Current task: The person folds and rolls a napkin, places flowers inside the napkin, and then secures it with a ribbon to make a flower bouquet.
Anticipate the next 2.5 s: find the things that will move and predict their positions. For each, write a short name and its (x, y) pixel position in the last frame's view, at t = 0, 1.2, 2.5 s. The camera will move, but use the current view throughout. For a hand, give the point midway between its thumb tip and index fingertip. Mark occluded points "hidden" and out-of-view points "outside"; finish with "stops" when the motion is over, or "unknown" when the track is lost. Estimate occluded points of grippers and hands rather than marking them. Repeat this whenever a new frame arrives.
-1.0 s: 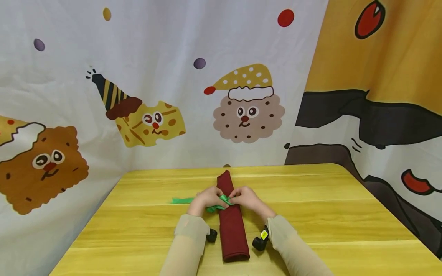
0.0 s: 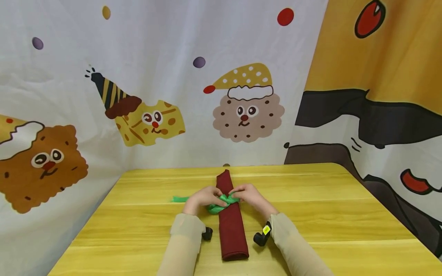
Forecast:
left hand: (226, 204) (219, 200) (209, 200)
right hand: (231, 195) (243, 191) (263, 192)

